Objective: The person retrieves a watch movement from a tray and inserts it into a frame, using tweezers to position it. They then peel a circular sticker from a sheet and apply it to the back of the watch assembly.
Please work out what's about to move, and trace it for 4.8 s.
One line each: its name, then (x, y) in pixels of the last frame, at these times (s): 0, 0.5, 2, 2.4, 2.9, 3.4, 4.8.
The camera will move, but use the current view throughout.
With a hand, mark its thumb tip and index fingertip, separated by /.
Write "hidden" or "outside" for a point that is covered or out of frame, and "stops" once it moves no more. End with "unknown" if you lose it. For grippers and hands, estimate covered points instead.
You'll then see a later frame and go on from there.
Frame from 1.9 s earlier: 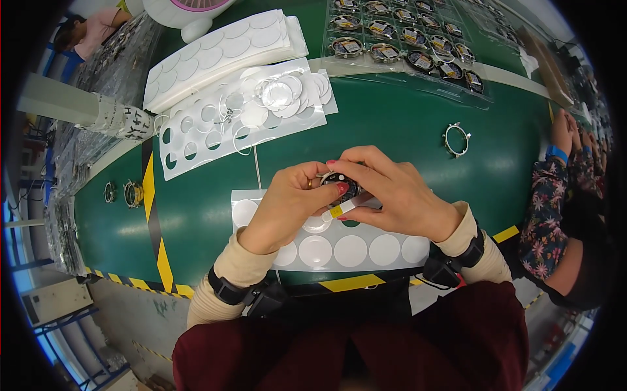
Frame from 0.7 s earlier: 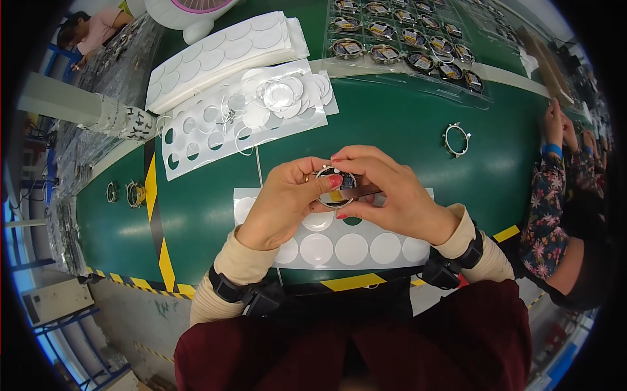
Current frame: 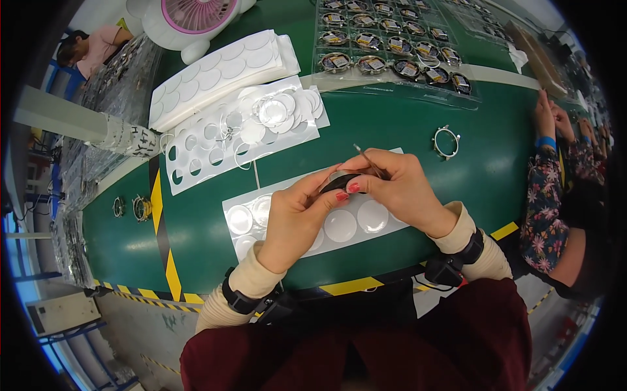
assembled watch with metal rim: (340, 183) (329, 176) (339, 182) (342, 193) (339, 195) (345, 201) (337, 183)
metal tweezers with yellow band: (372, 164) (368, 155) (362, 158) (360, 171) (357, 174) (369, 192) (367, 167)
left hand: (336, 193)/(340, 167) (331, 183)/(330, 147) (340, 198)/(329, 159) (339, 208)/(332, 168) (335, 203)/(332, 162) (333, 208)/(334, 174) (345, 199)/(339, 157)
right hand: (351, 185)/(347, 176) (349, 180)/(343, 164) (340, 190)/(338, 174) (341, 198)/(336, 184) (341, 199)/(339, 192) (340, 207)/(338, 197) (347, 184)/(344, 173)

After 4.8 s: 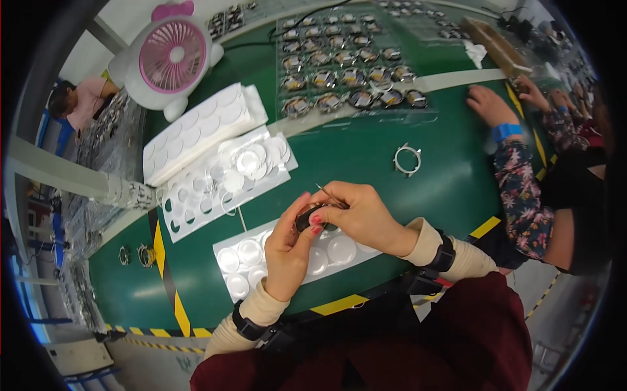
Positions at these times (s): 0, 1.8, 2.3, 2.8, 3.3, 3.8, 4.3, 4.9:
assembled watch with metal rim: (311, 216) (491, 97) stops
silver watch frame ring: (407, 159) (286, 203) (270, 196) (270, 191) (243, 191) (253, 197) (276, 212) (276, 215)
metal tweezers with yellow band: (333, 198) (310, 202) (279, 201) (278, 198) (267, 124) (220, 145) hidden hidden
left hand: (319, 229)/(307, 194) (263, 192)/(286, 173) (242, 188)/(274, 172) (250, 192)/(274, 168) (218, 185)/(250, 167) (225, 190)/(260, 175) (251, 203)/(287, 192) (255, 210)/(290, 202)
right hand: (318, 216)/(314, 207) (298, 217)/(292, 211) (280, 213)/(274, 208) (281, 207)/(281, 204) (273, 134)/(273, 129) (235, 142)/(233, 138) (374, 40)/(382, 39) (378, 25)/(386, 24)

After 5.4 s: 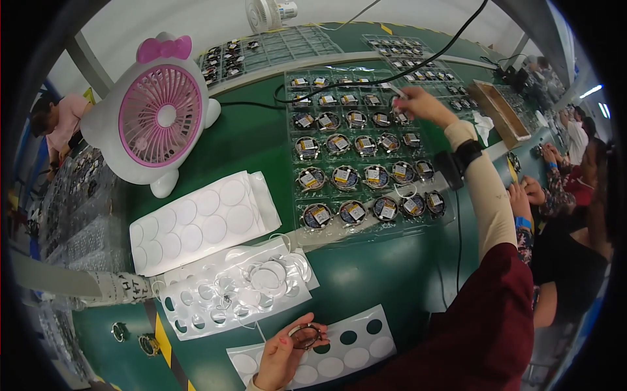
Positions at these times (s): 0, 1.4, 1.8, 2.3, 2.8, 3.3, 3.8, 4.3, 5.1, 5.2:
silver watch frame ring: (304, 336) (303, 334) (306, 329) (303, 337) (300, 341) (294, 335) (293, 335) (297, 335) (307, 349) (309, 350)
black watch movement: hidden (412, 110) (406, 120) (382, 184) (318, 326) (317, 319) (320, 319) (323, 318) (328, 326) (328, 326)
metal tweezers with yellow band: (398, 92) (414, 101) (410, 108) (395, 171) (353, 313) (357, 306) (347, 306) (342, 307) (347, 316) (351, 317)
left hand: (284, 336)/(310, 315) (283, 330)/(309, 312) (285, 325)/(311, 307) (287, 327)/(308, 309) (308, 329)/(312, 314) (307, 324)/(308, 313) (312, 326)/(312, 319) (312, 325)/(314, 313) (314, 331)/(323, 329) (315, 332)/(325, 331)
right hand: (395, 107)/(397, 106) (407, 109)/(416, 112) (407, 115)/(415, 107) (392, 193)/(385, 178) (340, 328)/(325, 309) (343, 316)/(330, 313) (337, 319)/(332, 315) (333, 324)/(331, 317) (333, 334)/(336, 333) (334, 334)/(336, 333)

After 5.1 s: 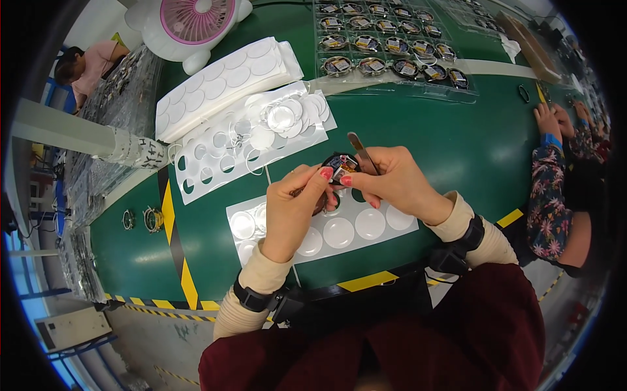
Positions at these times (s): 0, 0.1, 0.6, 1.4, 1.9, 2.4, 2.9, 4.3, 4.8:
silver watch frame ring: (315, 200) (317, 202) (315, 197) (306, 180) (300, 169) (352, 199) (330, 168) (328, 175) (329, 176)
black watch movement: (341, 169) (342, 169) (333, 156) (350, 184) (346, 163) (347, 158) (351, 156) (345, 180) (346, 182)
metal tweezers with yellow band: (363, 156) (368, 159) (361, 144) (359, 166) (366, 152) (369, 144) (390, 149) (363, 223) (363, 233)
left hand: (325, 173)/(336, 177) (326, 174)/(338, 178) (322, 166)/(332, 168) (324, 184)/(334, 171) (280, 158)/(303, 140) (337, 183)/(358, 167) (308, 166)/(337, 146) (319, 181)/(343, 150) (322, 186)/(345, 151)
right hand: (346, 179)/(350, 181) (347, 179)/(350, 182) (350, 157)/(347, 168) (355, 181)/(351, 185) (363, 147)/(342, 153) (367, 139)/(339, 145) (364, 174)/(363, 154) (353, 206)/(354, 183) (353, 208)/(353, 186)

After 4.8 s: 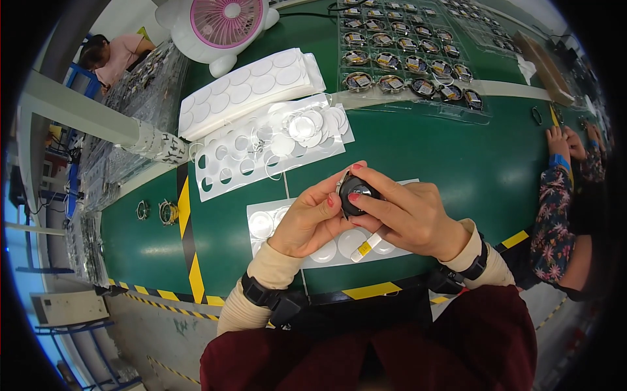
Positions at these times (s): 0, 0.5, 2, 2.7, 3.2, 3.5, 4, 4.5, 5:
silver watch frame ring: (343, 188) (343, 191) (342, 191) (355, 199) (355, 183) (352, 183) (349, 183) (353, 190) (363, 194)
metal tweezers with yellow band: (370, 243) (375, 243) (389, 233) (398, 193) (396, 177) (392, 167) (385, 164) (387, 171) (382, 173)
left hand: (336, 196)/(360, 165) (333, 196)/(360, 166) (349, 201)/(360, 165) (361, 213)/(368, 180) (355, 198)/(354, 166) (356, 202)/(352, 175) (359, 201)/(357, 169) (356, 202)/(351, 169) (358, 211)/(356, 178)
right hand: (363, 220)/(365, 199) (364, 222)/(365, 199) (366, 211)/(356, 195) (369, 205)/(361, 190) (367, 189)/(359, 178) (366, 185)/(361, 171) (367, 179)/(360, 168) (366, 185)/(357, 176) (361, 200)/(357, 183)

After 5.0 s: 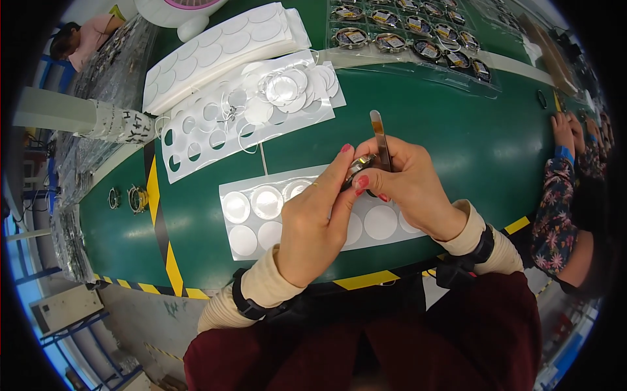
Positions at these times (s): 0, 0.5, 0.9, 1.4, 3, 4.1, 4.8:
silver watch frame ring: (359, 169) (351, 160) (356, 163) (351, 147) (332, 143) (350, 164) (328, 151)
black watch movement: (361, 173) (351, 165) (356, 167) (351, 150) (332, 143) (350, 163) (328, 150)
metal tweezers with yellow band: (382, 145) (393, 143) (397, 151) (380, 131) (451, 137) (396, 161) (381, 143)
left hand: (353, 190)/(350, 150) (348, 176)/(344, 140) (348, 181)/(348, 143) (342, 167)/(337, 134) (303, 131)/(346, 130) (350, 169)/(357, 142) (332, 157)/(331, 122)
right hand: (356, 178)/(350, 156) (362, 169)/(353, 148) (362, 166)/(352, 147) (363, 146)/(355, 127) (415, 118)/(384, 125) (371, 159)/(358, 139) (358, 153)/(357, 135)

